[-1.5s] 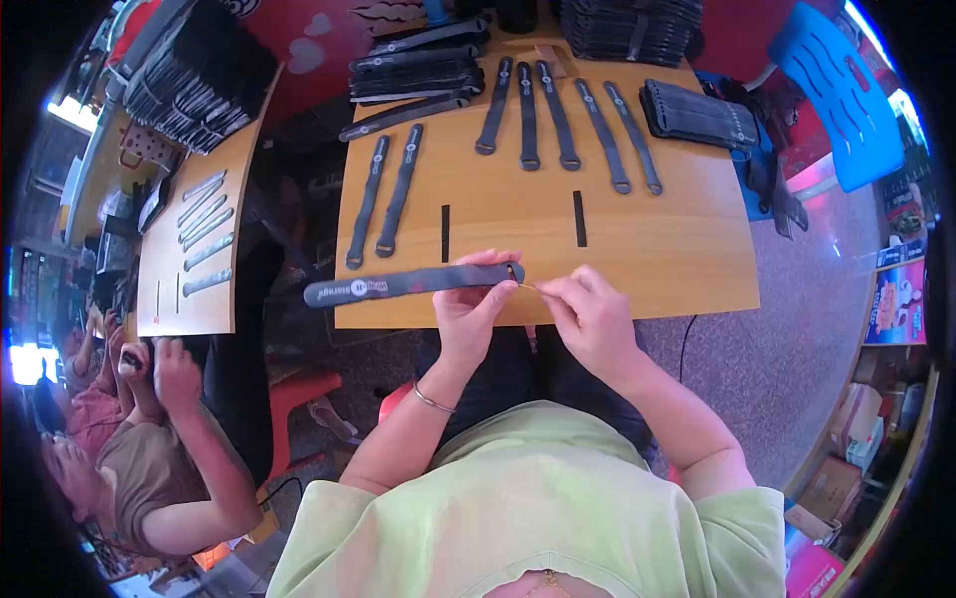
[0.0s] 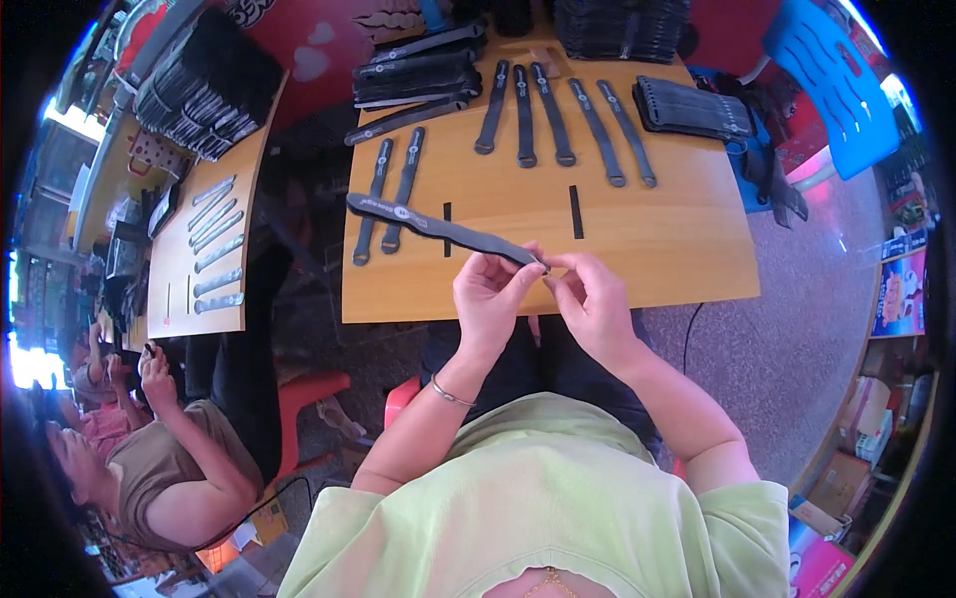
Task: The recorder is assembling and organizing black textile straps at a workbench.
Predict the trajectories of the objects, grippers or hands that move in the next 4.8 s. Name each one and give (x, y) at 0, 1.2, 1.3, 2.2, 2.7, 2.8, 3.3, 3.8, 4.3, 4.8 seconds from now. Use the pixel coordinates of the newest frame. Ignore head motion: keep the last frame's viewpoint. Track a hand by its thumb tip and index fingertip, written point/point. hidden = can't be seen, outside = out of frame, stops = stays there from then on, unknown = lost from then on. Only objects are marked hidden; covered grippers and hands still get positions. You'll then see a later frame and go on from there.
black strap bundle with white logo: (445, 232) (470, 198) (479, 191) (450, 203) (464, 264) (412, 244) (423, 244) (432, 244) (481, 210) (458, 273)
left hand: (538, 262)/(523, 251) (555, 259)/(547, 253) (556, 261)/(550, 261) (525, 297)/(512, 316) (460, 241)/(476, 221) (437, 255)/(452, 244) (433, 207)/(453, 230) (441, 204)/(473, 212) (464, 247)/(484, 261) (418, 315)/(439, 335)
right hand: (556, 282)/(557, 264) (569, 268)/(568, 261) (572, 268)/(570, 262) (557, 263)/(550, 253) (541, 280)/(538, 259) (494, 270)/(490, 245) (634, 326)/(627, 281) (454, 275)/(421, 202) (498, 319)/(463, 288) (574, 31)/(572, 34)

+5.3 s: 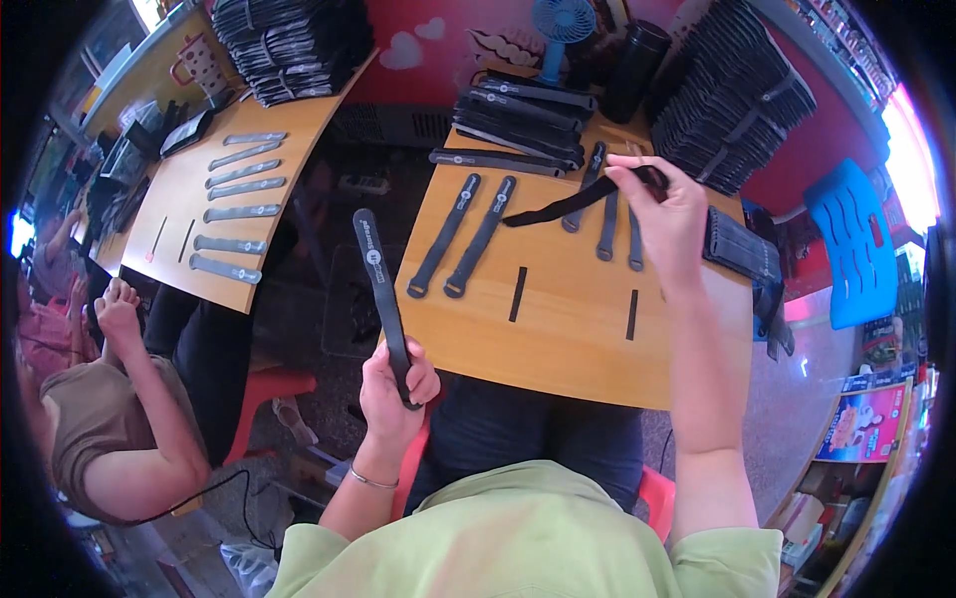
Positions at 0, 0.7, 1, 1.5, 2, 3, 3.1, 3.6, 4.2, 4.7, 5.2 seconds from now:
black strap bundle with white logo: (387, 305) (392, 309) (389, 310) (396, 300) (534, 258) (512, 295) (512, 297) (495, 357) (509, 380) (515, 383) (520, 380)
black strap with white logo: (580, 199) (516, 232) (511, 243) (517, 233) stops
thin wooden pick: hidden (484, 256) (503, 252) (554, 296) (612, 350) (594, 368) stops
left hand: (386, 337)/(417, 347) (393, 341)/(422, 351) (391, 340)/(420, 350) (410, 343)/(439, 311) (580, 321)/(584, 282) (577, 347)/(571, 313) (579, 347)/(571, 313) (585, 357)/(578, 337) (589, 359)/(591, 331) (594, 372)/(591, 329) (586, 360)/(585, 375)
right hand: (620, 165)/(621, 153) (500, 272)/(501, 253) (484, 308)/(503, 252) (521, 269)/(529, 243) (641, 346)/(629, 332) (605, 375)/(613, 348) (605, 374)/(613, 347) (605, 374)/(616, 350) (600, 373)/(593, 379) (604, 373)/(602, 375) (603, 373)/(604, 369)

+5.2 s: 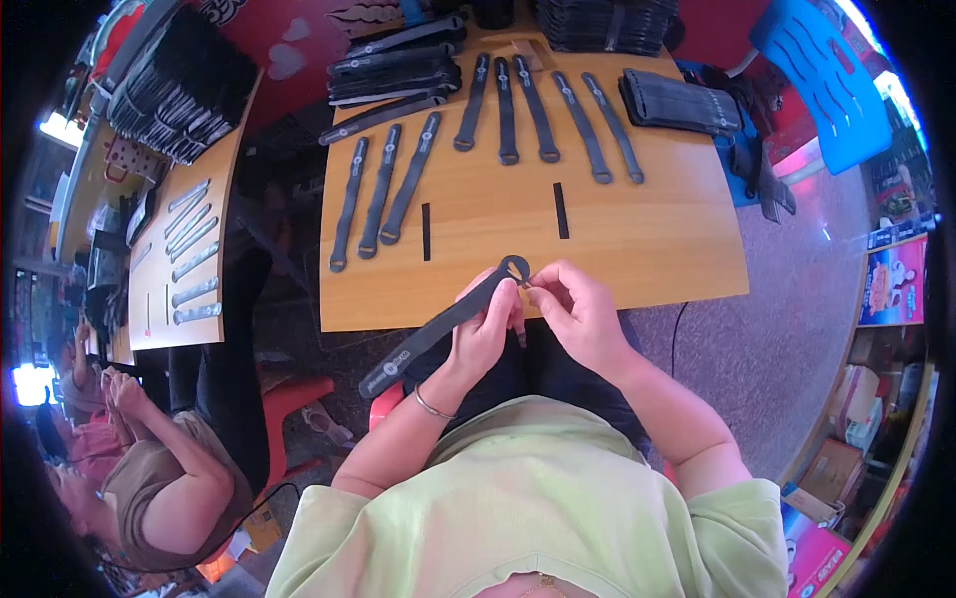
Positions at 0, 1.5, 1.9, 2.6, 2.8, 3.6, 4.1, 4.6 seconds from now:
black strap bundle with white logo: (445, 321) (444, 319) (449, 317) (426, 263) (421, 259) (426, 250) (508, 260) (486, 201)
black strap with white logo: hidden hidden hidden hidden hidden hidden (568, 271) (519, 275)
thin wooden pick: (523, 284) hidden (517, 278) (518, 275) (513, 281) hidden hidden (547, 293)
left hand: (512, 280)/(521, 297) (495, 267)/(509, 309) (503, 270)/(514, 309) (528, 282)/(527, 295) (532, 285)/(531, 286) (532, 290)/(528, 308) (560, 354)/(528, 355) (526, 288)/(519, 249)
right hand: (538, 289)/(538, 284) (544, 281)/(525, 257) (545, 279)/(531, 254) (543, 279)/(539, 269) (541, 287)/(541, 280) (541, 287)/(537, 276) (591, 242)/(587, 236) (581, 295)/(577, 286)

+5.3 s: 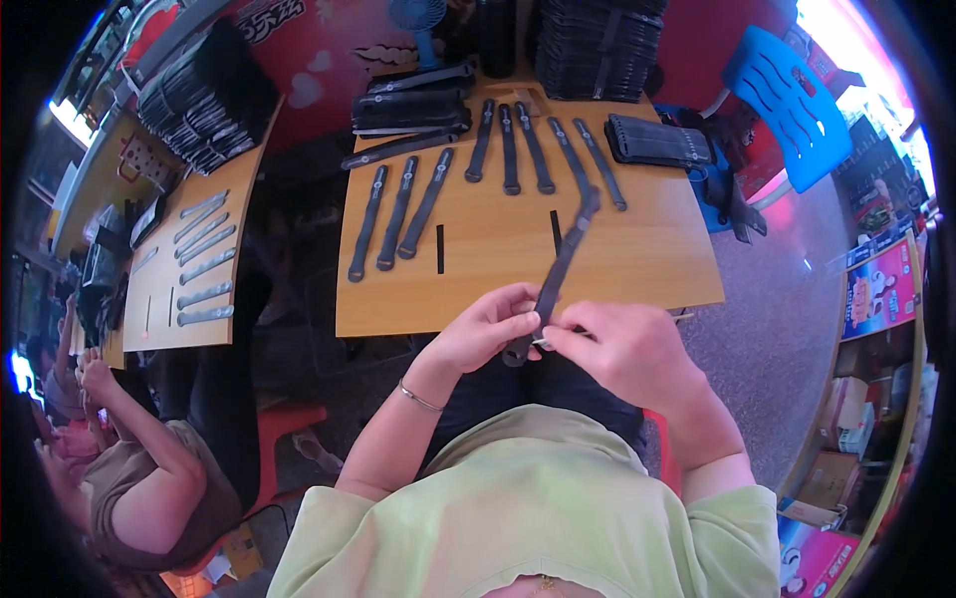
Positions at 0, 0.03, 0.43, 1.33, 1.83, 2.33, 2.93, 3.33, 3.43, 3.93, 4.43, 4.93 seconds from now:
black strap bundle with white logo: (557, 274) (553, 271) (523, 252) (614, 315) (539, 264) (496, 257) (489, 251) (465, 249) (459, 251) (440, 260) (443, 283) (452, 290)
black strap with white logo: (544, 342) (545, 339) (542, 321) (695, 236) (693, 188) (644, 208) (638, 209) stops
thin wooden pick: (541, 342) (543, 340) hidden hidden hidden (631, 242) hidden hidden hidden (536, 295) stops
left hand: (533, 300)/(556, 294) (535, 302)/(557, 294) (525, 282)/(542, 272) (587, 336)/(609, 354) (532, 293)/(568, 290) (500, 271)/(528, 256) (510, 280)/(529, 262) (506, 277)/(513, 257) (507, 277)/(510, 257) (511, 279)/(502, 261) stops
right hand: (576, 344)/(570, 327) (579, 342)/(571, 322) (545, 342)/(541, 292) (734, 197)/(729, 203) (702, 217)/(703, 210) (636, 243)/(638, 234) (619, 255)/(636, 238) (570, 287)/(559, 268) (565, 292)/(554, 274) (551, 300)/(558, 294) (556, 298)/(560, 293) (548, 302)/(553, 297)

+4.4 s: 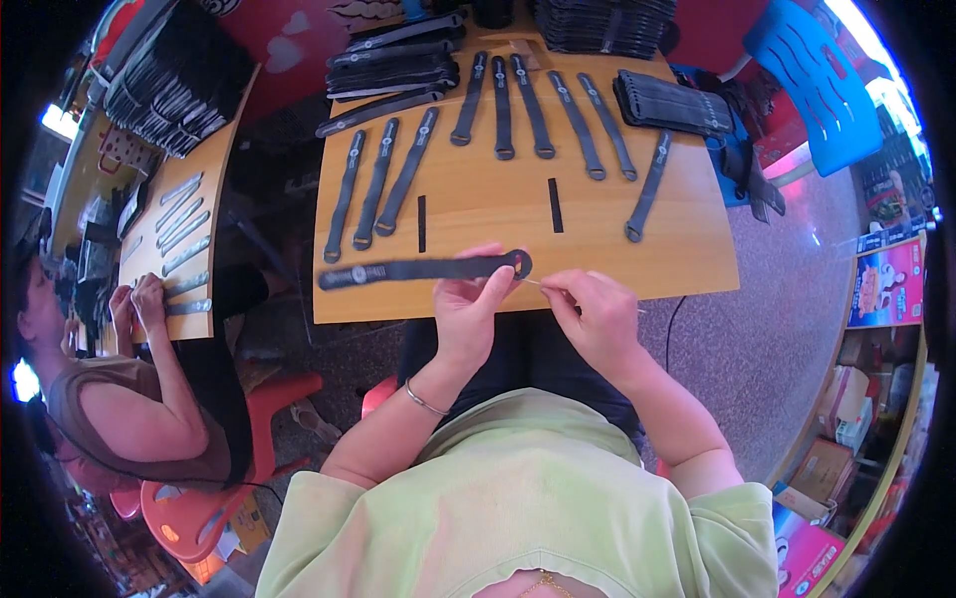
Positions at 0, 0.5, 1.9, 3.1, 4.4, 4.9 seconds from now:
black strap bundle with white logo: (426, 269) (436, 277) (451, 285) (445, 326) (456, 334) (458, 323)
left hand: (510, 268)/(501, 243) (507, 268)/(496, 249) (511, 277)/(514, 276) (514, 280)/(517, 293) (526, 284)/(530, 300) (520, 284)/(517, 323)
right hand: (555, 287)/(560, 282) (545, 290)/(551, 284) (539, 284)/(535, 283) (531, 288)/(526, 286) (554, 284)/(536, 270) (610, 242)/(605, 224)

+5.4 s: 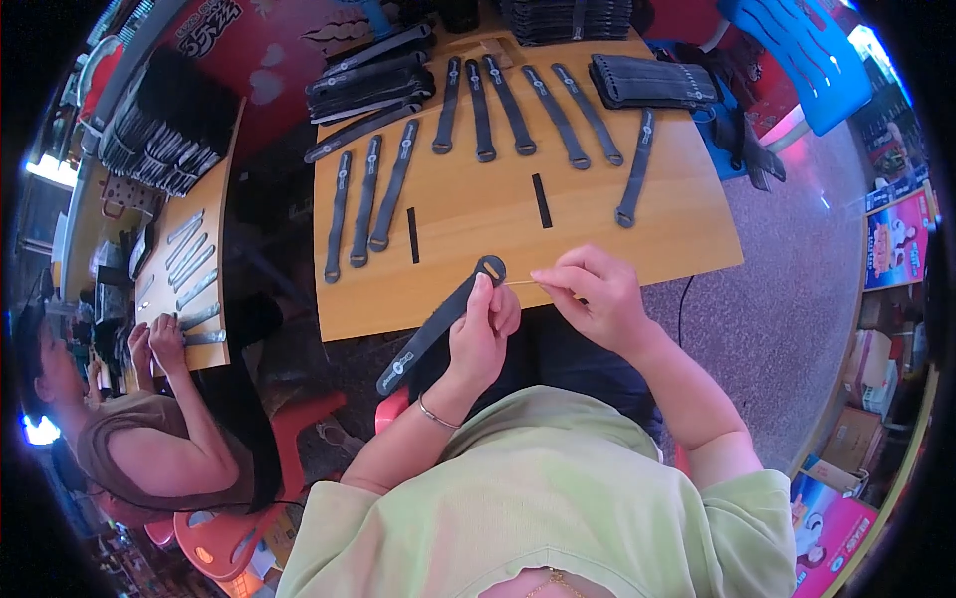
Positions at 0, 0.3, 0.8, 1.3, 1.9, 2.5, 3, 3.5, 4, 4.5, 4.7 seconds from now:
black strap bundle with white logo: (439, 321) (440, 321) (439, 321) (438, 320) (438, 326) (457, 338) (442, 307) (438, 255) (436, 255) (441, 261) (444, 257)
right hand: (555, 282)/(548, 272) (553, 281)/(547, 270) (552, 279)/(546, 271) (550, 282)/(547, 272) (540, 284)/(539, 277) (536, 286)/(528, 277) (562, 276)/(539, 264) (537, 287)/(537, 276) (542, 287)/(530, 277) (539, 286)/(539, 278) (545, 282)/(545, 274)

